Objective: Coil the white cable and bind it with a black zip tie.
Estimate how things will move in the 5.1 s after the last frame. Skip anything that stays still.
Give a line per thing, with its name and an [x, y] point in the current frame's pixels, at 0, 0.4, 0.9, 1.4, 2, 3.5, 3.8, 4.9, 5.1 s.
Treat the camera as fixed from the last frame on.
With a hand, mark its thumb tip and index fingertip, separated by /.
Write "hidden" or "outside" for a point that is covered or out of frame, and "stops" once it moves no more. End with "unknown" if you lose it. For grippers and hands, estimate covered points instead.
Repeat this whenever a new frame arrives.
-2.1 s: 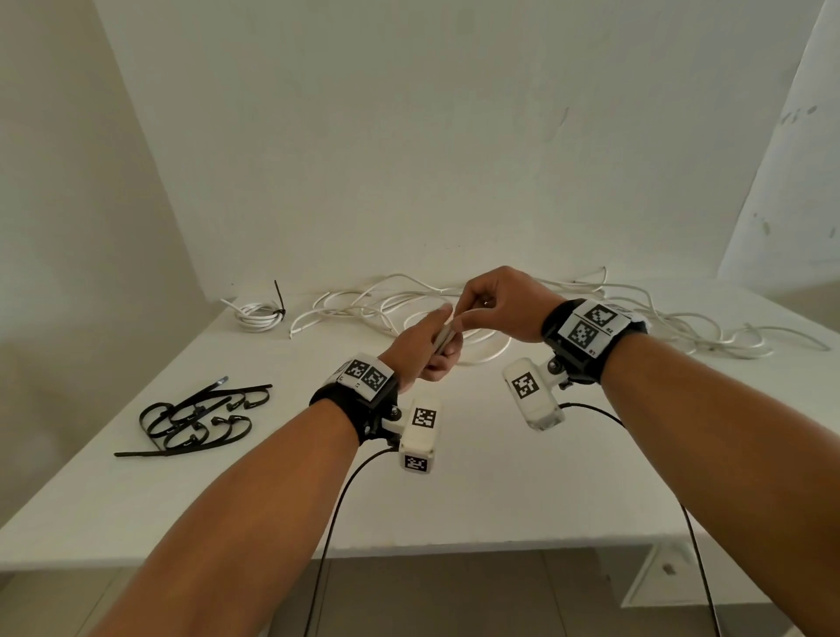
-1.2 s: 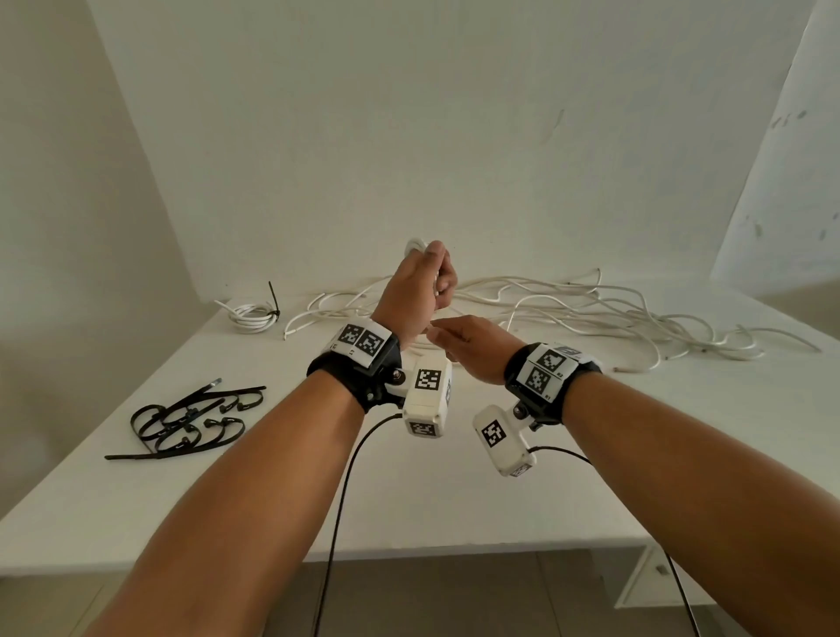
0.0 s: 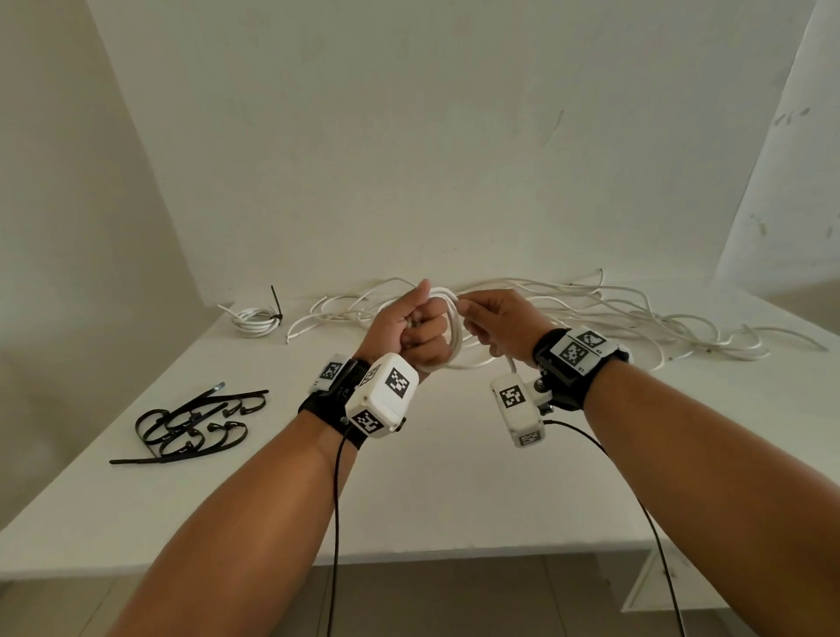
white cable: [446, 320] [428, 293] [413, 292] [454, 325] [404, 344] [156, 394] [163, 391] [310, 364] [348, 354]
black zip tie: hidden hidden hidden hidden hidden [227, 393] [237, 384] [322, 322] [358, 315]
left hand: [437, 281]/[422, 319] [436, 270]/[446, 277] [449, 288]/[441, 311] [468, 278]/[452, 348] [416, 267]/[405, 328] [144, 354]/[131, 372] [152, 348]/[138, 367] [279, 288]/[305, 332] [331, 296]/[335, 324]
right hand: [454, 303]/[458, 327] [445, 348]/[447, 366] [439, 345]/[450, 359] [431, 337]/[435, 325] [416, 307]/[410, 318] [251, 397]/[260, 391] [264, 379]/[270, 379] [354, 335]/[359, 334] [384, 335]/[391, 333]

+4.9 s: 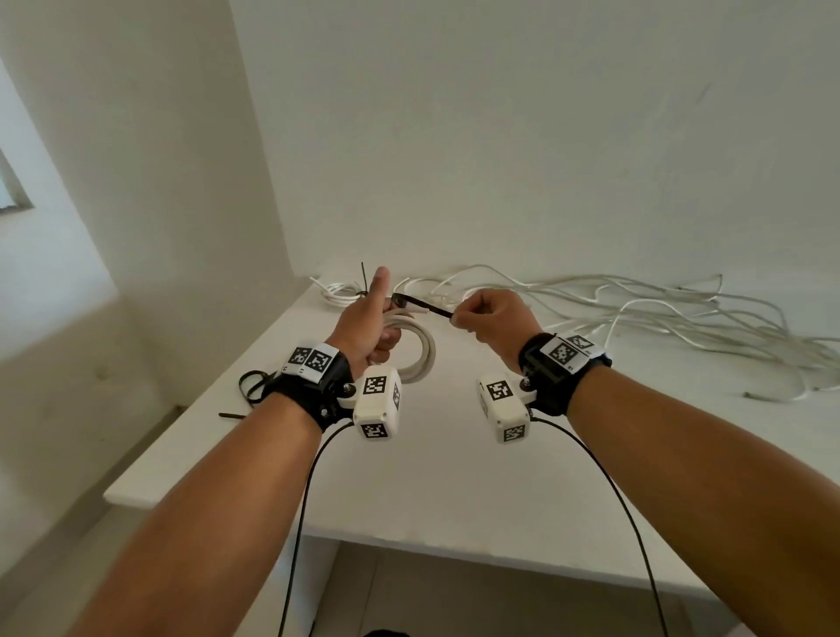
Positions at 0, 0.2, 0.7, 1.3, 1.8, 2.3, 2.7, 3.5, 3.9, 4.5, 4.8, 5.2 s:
white cable: [409, 347] [450, 341] [503, 363] [519, 379] [529, 386] [515, 361] [517, 365] [559, 382] [569, 371] [553, 376] stops
black zip tie: [424, 305] [463, 301] [518, 299] [544, 333] [541, 333] [501, 343] [499, 332] [552, 341] [559, 327] [563, 336] stops
left hand: [388, 267]/[407, 313] [438, 280]/[441, 309] [510, 317]/[510, 342] [526, 333]/[530, 351] [531, 336]/[544, 344] [496, 326]/[503, 341] [493, 328]/[502, 341] [554, 333]/[569, 336] [543, 330]/[557, 321] [556, 319]/[561, 323] stops
right hand: [453, 322]/[460, 321] [487, 326]/[495, 323] [552, 298]/[535, 307] [535, 346]/[535, 348] [549, 364]/[531, 353] [521, 363]/[525, 321] [517, 361]/[513, 356] [567, 311]/[560, 320] [571, 300]/[570, 303] [564, 316]/[564, 319] stops

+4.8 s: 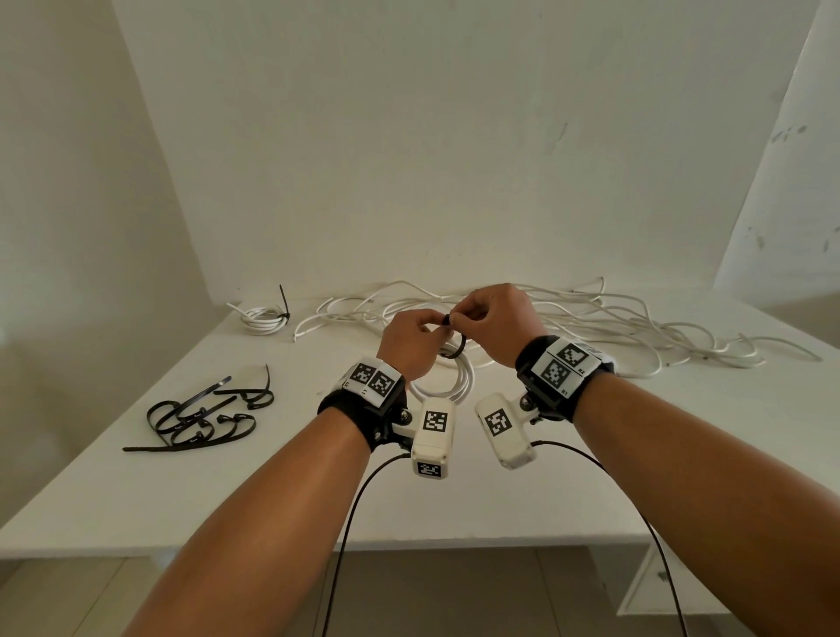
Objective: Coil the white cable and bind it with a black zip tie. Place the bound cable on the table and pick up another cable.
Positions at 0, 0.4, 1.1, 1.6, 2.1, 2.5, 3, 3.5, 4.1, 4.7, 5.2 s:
white cable: [446, 373] [447, 373] [448, 378] [448, 374] [459, 372] [454, 377] [426, 385] [371, 372] [233, 304] [246, 317] [248, 321]
black zip tie: [454, 338] [455, 337] [453, 347] [453, 335] [458, 331] [453, 328] [434, 318] [382, 313] [243, 277] [260, 323] [264, 324]
left hand: [449, 326]/[453, 325] [448, 326]/[452, 323] [445, 328]/[457, 332] [448, 324]/[466, 327] [446, 321]/[467, 332] [449, 328]/[463, 346] [435, 330]/[450, 345] [388, 325]/[399, 347] [248, 306]/[260, 295] [251, 347]/[253, 333] [254, 328]/[255, 331]
right hand: [453, 317]/[451, 322] [453, 316]/[451, 325] [442, 320]/[459, 325] [451, 308]/[454, 322] [461, 299]/[459, 308] [452, 295]/[453, 313] [436, 296]/[434, 314] [393, 297]/[392, 314] [301, 388]/[342, 364] [294, 399]/[343, 348] [302, 397]/[344, 349]

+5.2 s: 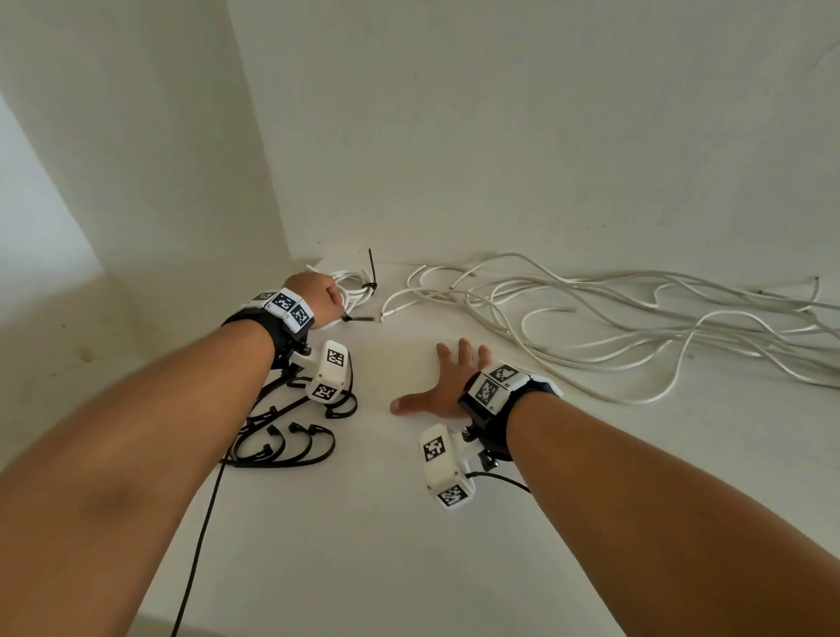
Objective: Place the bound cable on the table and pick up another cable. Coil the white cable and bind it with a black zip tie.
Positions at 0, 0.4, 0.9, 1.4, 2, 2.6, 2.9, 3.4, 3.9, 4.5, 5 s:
white cable: [336, 313] hidden hidden hidden hidden [329, 328] stops
white cable: hidden hidden [422, 272] [474, 214] [592, 199] [568, 319] [592, 290] [607, 337] [615, 315] [589, 285] [583, 297]
left hand: [337, 303]/[338, 306] [390, 279]/[394, 288] [393, 270]/[391, 279] [431, 162]/[429, 181] [565, 173]/[585, 212] [564, 237]/[599, 243] [594, 280]/[606, 293] [602, 315]/[591, 358] [604, 281]/[611, 342] [608, 204]/[647, 223] [607, 304]/[596, 301]
right hand: [392, 409]/[443, 343] [413, 414]/[461, 349] [417, 415]/[461, 350] [501, 334]/[502, 337] [568, 234]/[558, 276] [575, 342]/[577, 369] [577, 360]/[569, 378] [611, 342]/[635, 341] [634, 285]/[658, 314] [605, 342]/[592, 373] [575, 377]/[569, 395]

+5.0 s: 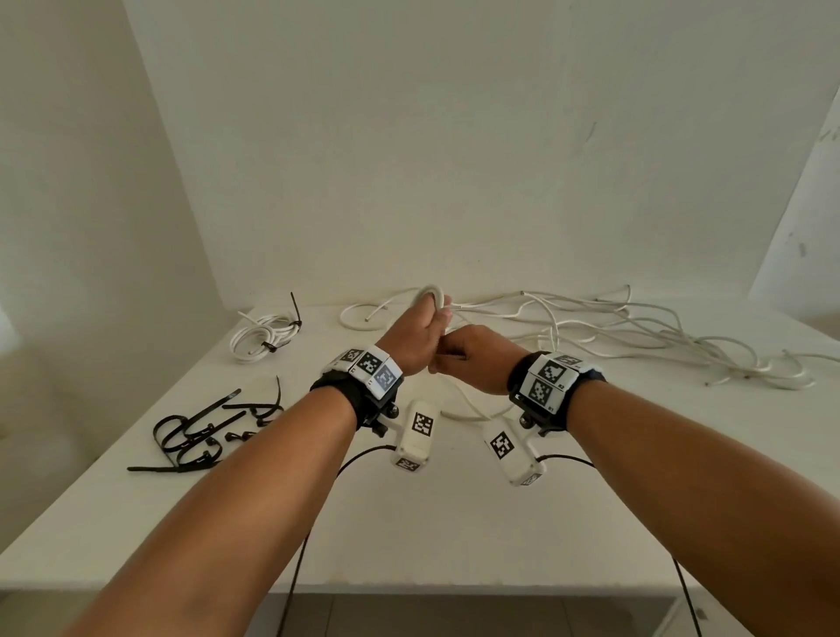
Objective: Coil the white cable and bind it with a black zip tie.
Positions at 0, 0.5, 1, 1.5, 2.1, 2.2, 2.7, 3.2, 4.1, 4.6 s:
white cable: [432, 305] [444, 336] [435, 308] [433, 256] [419, 297] [425, 311] [451, 331] [442, 317] [443, 324] [421, 337]
left hand: [446, 307]/[446, 308] [450, 338]/[427, 361] [422, 283]/[424, 320] [416, 228]/[454, 233] [444, 298]/[439, 296] [452, 309]/[445, 325] [444, 323]/[449, 361] [434, 288]/[439, 312] [413, 306]/[429, 331] [402, 297]/[420, 310]
right hand: [432, 358]/[432, 373] [458, 332]/[477, 330] [477, 310]/[475, 332] [483, 325]/[466, 331] [435, 358]/[430, 384] [433, 364]/[429, 381] [460, 328]/[463, 329] [467, 321]/[458, 337] [464, 299]/[456, 303] [428, 313]/[426, 323]

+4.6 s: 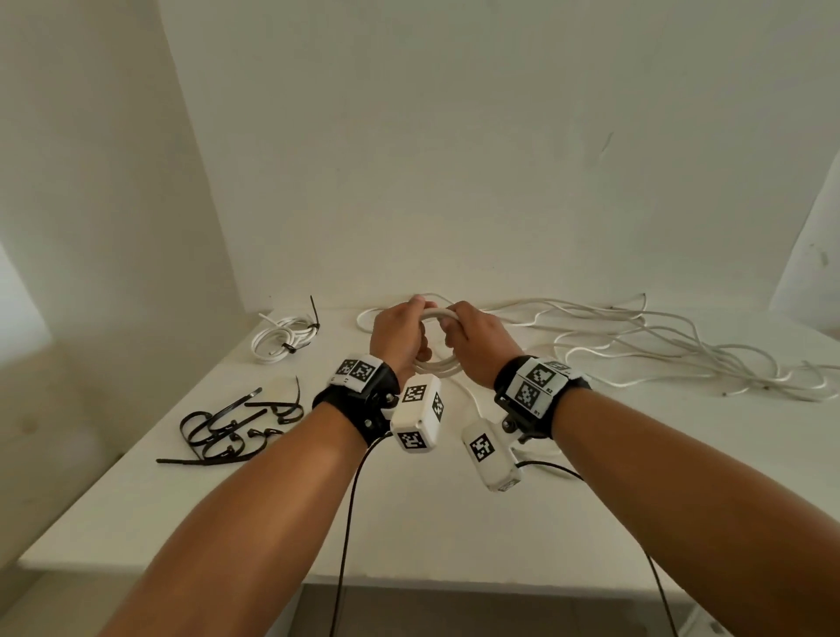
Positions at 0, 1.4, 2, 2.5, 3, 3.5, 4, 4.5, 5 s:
white cable: [438, 340] [218, 388] [234, 383] [322, 371] [421, 377] [468, 389] [491, 403] [482, 385] [494, 378]
black zip tie: hidden [260, 401] [278, 367] [373, 343] [466, 350] [474, 350] [483, 385] [466, 353] [491, 322]
left hand: [420, 301]/[437, 314] [195, 352]/[198, 372] [213, 347]/[214, 364] [309, 329]/[306, 347] [418, 332]/[413, 346] [466, 338]/[458, 349] [485, 360]/[485, 374] [460, 337]/[464, 350] [478, 336]/[476, 351]
right hand: [445, 316]/[443, 326] [277, 410]/[285, 409] [288, 370]/[299, 375] [384, 334]/[382, 334] [472, 342]/[462, 340] [481, 347]/[472, 344] [494, 359]/[491, 356] [475, 376]/[473, 362] [490, 328]/[486, 325]

